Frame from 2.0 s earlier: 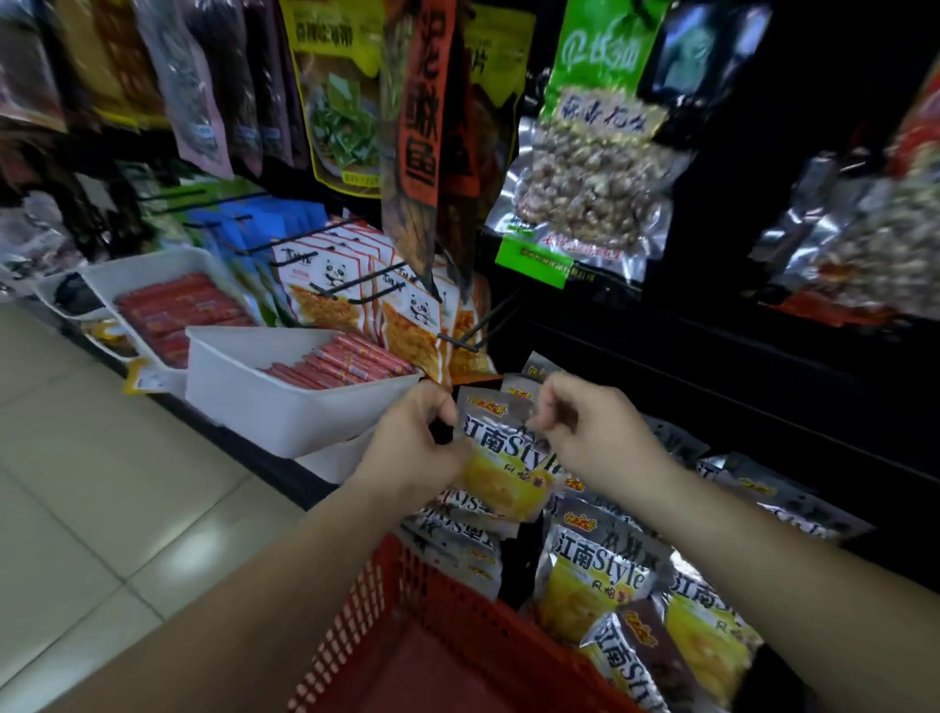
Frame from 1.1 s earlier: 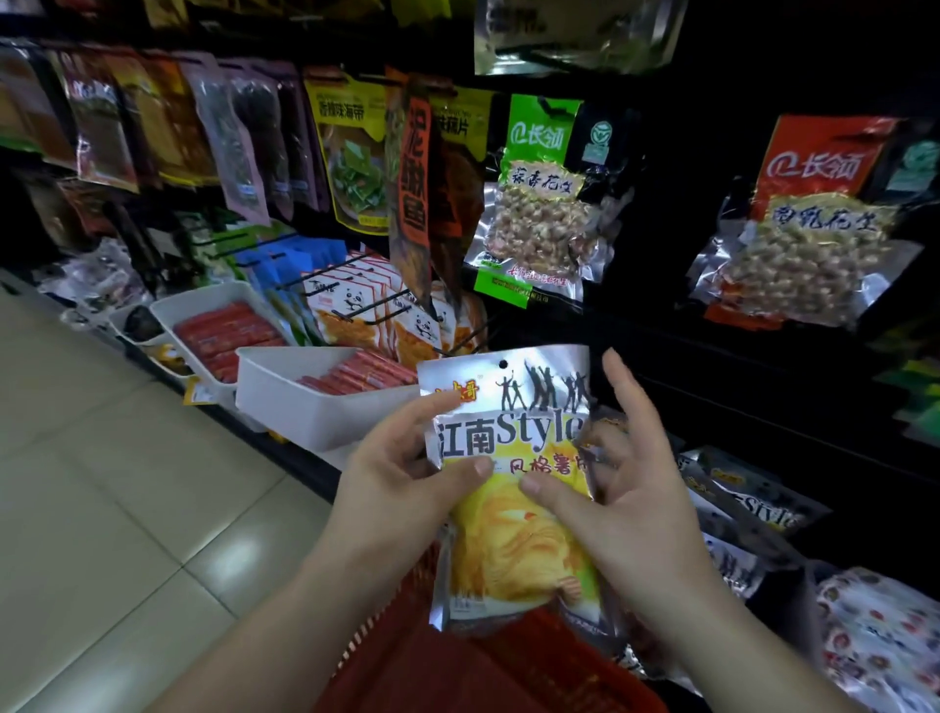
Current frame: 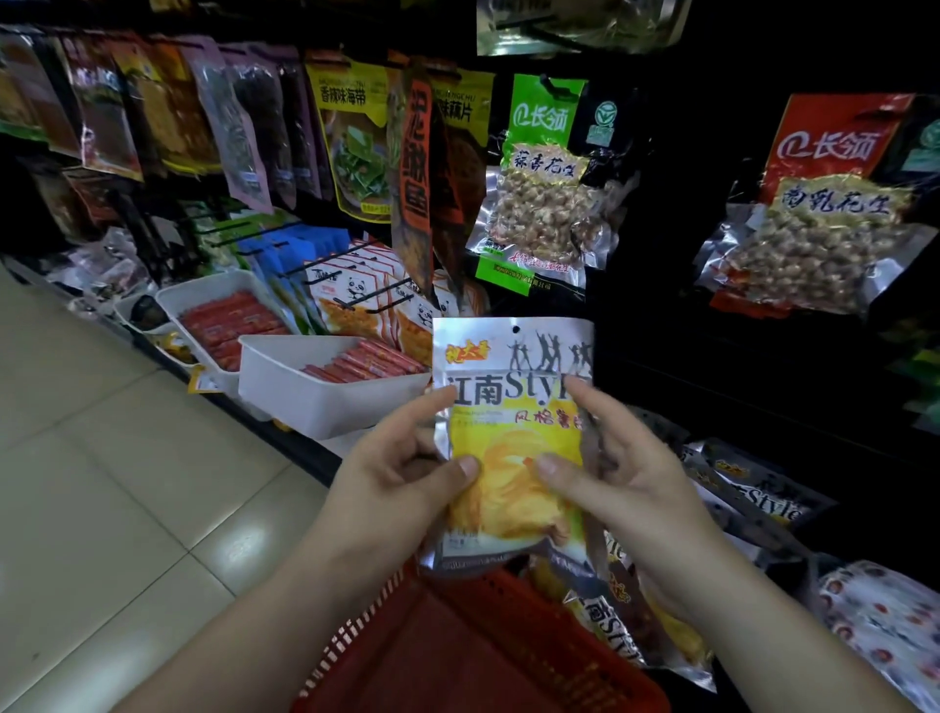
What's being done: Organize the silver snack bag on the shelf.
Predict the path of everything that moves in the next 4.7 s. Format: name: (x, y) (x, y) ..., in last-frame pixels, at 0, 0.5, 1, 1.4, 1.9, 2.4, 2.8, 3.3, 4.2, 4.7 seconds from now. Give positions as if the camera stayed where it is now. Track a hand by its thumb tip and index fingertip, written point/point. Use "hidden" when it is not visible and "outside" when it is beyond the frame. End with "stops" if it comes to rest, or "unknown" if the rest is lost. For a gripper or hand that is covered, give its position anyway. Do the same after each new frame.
silver and yellow snack bag: (513, 444) (508, 427) (526, 445) (516, 479) (531, 478) (500, 429) (532, 444) (508, 471) (483, 461) (481, 457)
left hand: (472, 461)/(458, 395) (472, 494)/(459, 404) (531, 534)/(568, 527) (475, 463)/(467, 424) (489, 496)/(480, 409) (488, 513)/(469, 404) (538, 550)/(572, 525) (469, 466)/(451, 450) (483, 483)/(474, 472) (450, 455)/(460, 462)
right hand: (541, 467)/(563, 384) (541, 530)/(551, 398) (533, 451)/(531, 404) (560, 471)/(544, 416) (553, 447)/(570, 400) (544, 503)/(550, 406) (528, 458)/(528, 401) (539, 449)/(593, 425) (502, 454)/(500, 457) (511, 440)/(506, 436)

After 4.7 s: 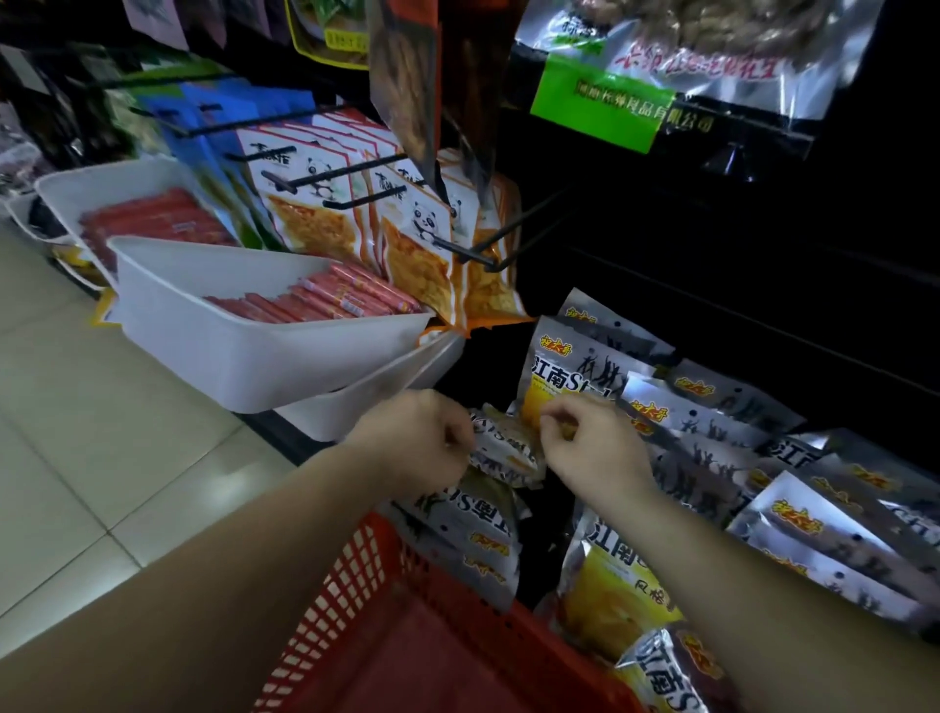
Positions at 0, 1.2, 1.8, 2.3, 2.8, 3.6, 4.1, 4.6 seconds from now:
silver and yellow snack bag: (567, 373) (613, 465) (735, 642) outside (882, 606) (844, 578) (729, 705) (742, 496)
left hand: (455, 441)/(470, 450) (556, 453)/(518, 412) (597, 549)/(439, 499) (606, 565)/(621, 429) outside/(598, 458) outside (577, 567)/(528, 402) (599, 696)/(546, 433)
right hand: (546, 420)/(538, 412) (660, 379)/(676, 359) (763, 592)/outside (916, 575)/outside outside/(912, 355) (813, 587)/(839, 427) (854, 711)/(821, 473) outside/(816, 385)

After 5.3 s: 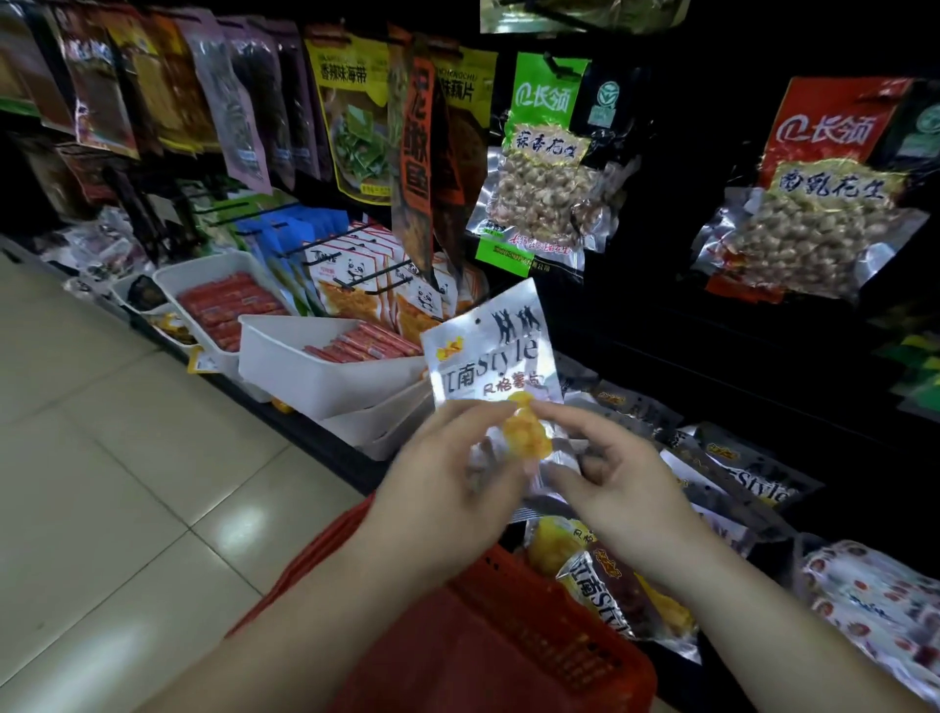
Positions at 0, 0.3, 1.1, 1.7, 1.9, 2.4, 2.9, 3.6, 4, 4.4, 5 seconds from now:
silver and yellow snack bag: (502, 390) (515, 423) (522, 399) (485, 410) (483, 419) (468, 422) (490, 417) hidden hidden hidden hidden
silver and yellow snack bag: hidden hidden hidden (527, 387) (527, 387) (527, 387) (523, 391) (488, 448) (493, 446) (516, 435) (523, 441)
left hand: (528, 461)/(520, 402) (502, 462)/(503, 404) (439, 455)/(451, 409) (459, 448)/(457, 440) (442, 449)/(450, 439) (426, 421)/(443, 417) (463, 409)/(479, 406) (476, 419)/(479, 413) (474, 410)/(471, 408) (482, 420)/(488, 368) (461, 429)/(475, 389)
right hand: (544, 463)/(530, 401) (548, 456)/(548, 378) (540, 390)/(537, 356) (488, 420)/(500, 413) (484, 424)/(488, 416) (476, 407)/(483, 425) (530, 387)/(531, 368) (525, 383)/(495, 386) (518, 453)/(526, 418) (544, 427)/(548, 365) (557, 457)/(559, 379)

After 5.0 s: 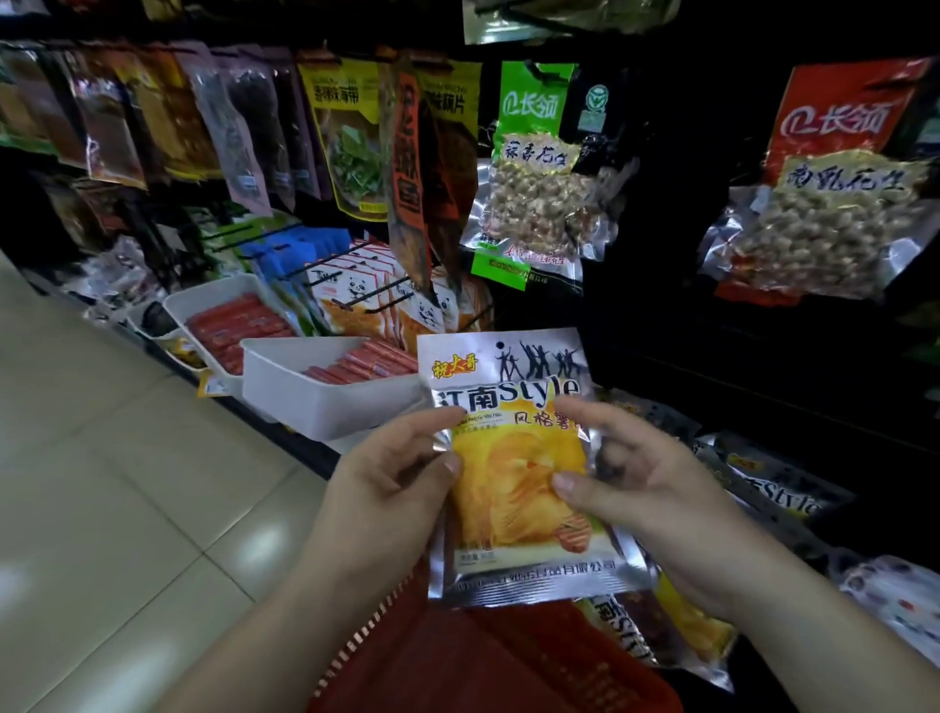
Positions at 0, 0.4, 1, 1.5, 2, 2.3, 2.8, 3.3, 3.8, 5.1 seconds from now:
silver and yellow snack bag: (520, 468) (504, 438) (503, 427) (534, 467) (537, 496) (503, 470) (501, 401) (461, 451) (536, 516) (503, 439)
left hand: (455, 455)/(467, 413) (476, 508)/(462, 415) (484, 511)/(498, 436) (497, 467)/(485, 415) (499, 519)/(485, 412) (463, 468)/(447, 400) (473, 479)/(462, 425) (455, 470)/(465, 418) (507, 532)/(505, 524) (474, 450)/(482, 440)
right hand: (556, 484)/(557, 399) (557, 490)/(560, 407) (536, 474)/(536, 401) (576, 465)/(554, 397) (561, 447)/(565, 401) (533, 509)/(553, 391) (546, 490)/(546, 429) (545, 448)/(541, 407) (576, 466)/(567, 394) (517, 427)/(511, 426)

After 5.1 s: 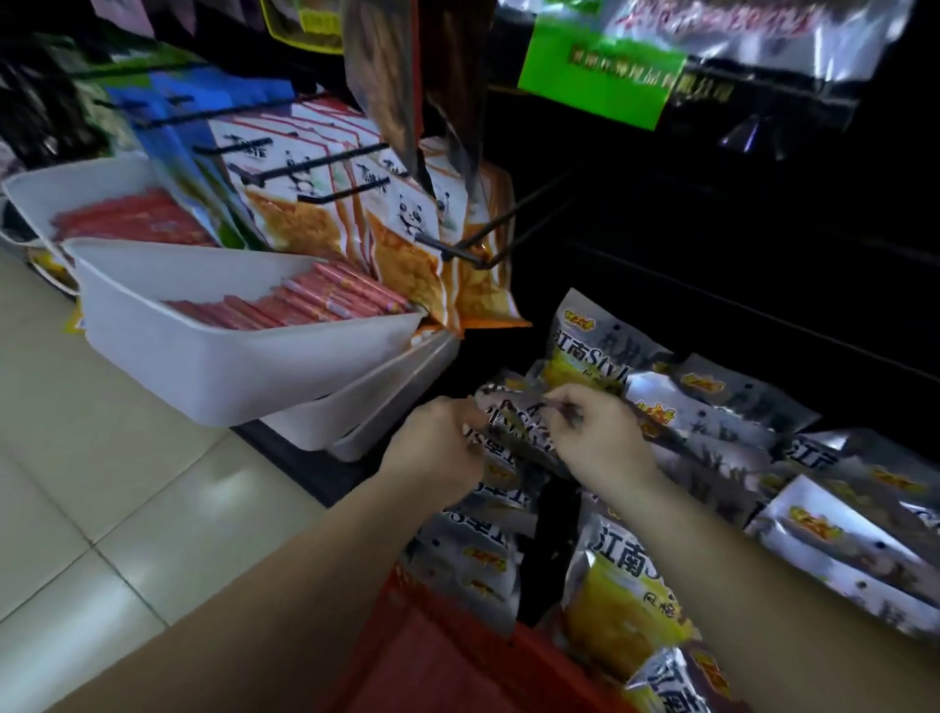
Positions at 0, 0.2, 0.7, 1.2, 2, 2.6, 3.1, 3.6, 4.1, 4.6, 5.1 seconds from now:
silver and yellow snack bag: (523, 423) (522, 420) (520, 405) (496, 405) (549, 407) hidden hidden hidden hidden hidden hidden
silver and yellow snack bag: (599, 353) (599, 353) (599, 353) (599, 353) (576, 356) (654, 485) hidden hidden hidden hidden hidden
left hand: (478, 438)/(491, 423) (485, 450)/(483, 450) (484, 436)/(495, 422) (469, 404)/(446, 430) (532, 377)/(525, 380) (570, 432)/(573, 402) unknown
right hand: (546, 407)/(537, 404) (549, 393)/(538, 387) (543, 382)/(536, 376) (497, 436)/(490, 414) (604, 349)/(593, 339) (725, 394)/(660, 400) unknown

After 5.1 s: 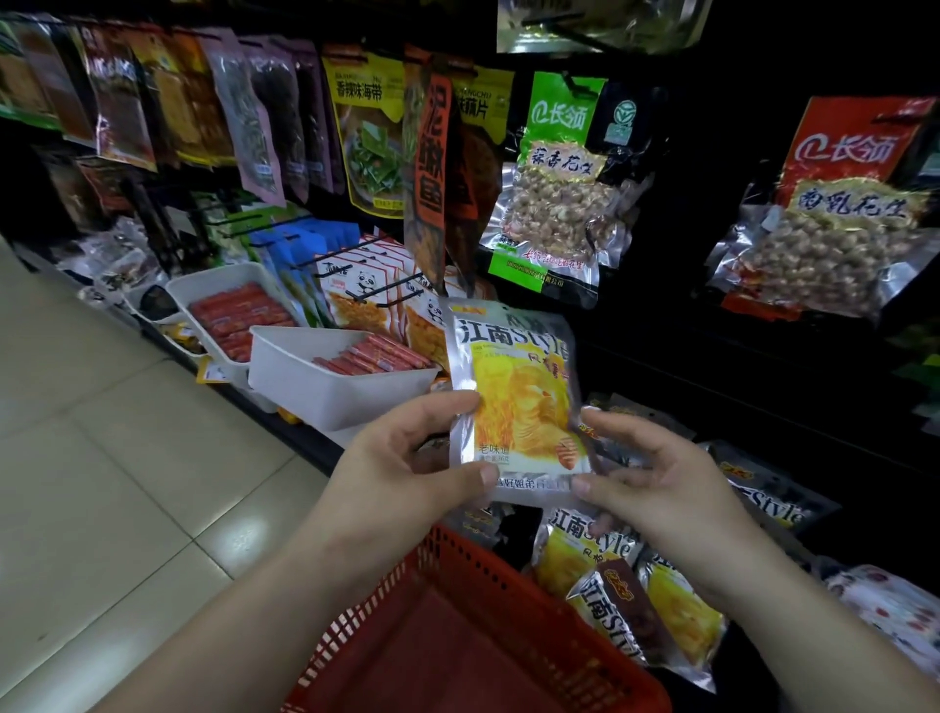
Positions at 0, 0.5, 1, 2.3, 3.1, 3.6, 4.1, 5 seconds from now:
silver and yellow snack bag: (517, 403) (565, 427) (524, 494) (535, 426) (535, 492) (504, 437) (519, 394) (490, 390)
left hand: (495, 473)/(480, 401) (557, 508)/(582, 478) (483, 448)/(480, 399) (522, 532)/(552, 461) (515, 498)/(493, 461) (501, 452)/(496, 411) (451, 468)/(449, 458) (437, 441)/(453, 442)
right hand: (569, 485)/(578, 414) (580, 439)/(575, 391) (558, 471)/(560, 414) (560, 465)/(544, 404) (586, 474)/(619, 377) (535, 419)/(590, 426) (535, 395)/(536, 398) (484, 432)/(485, 434)

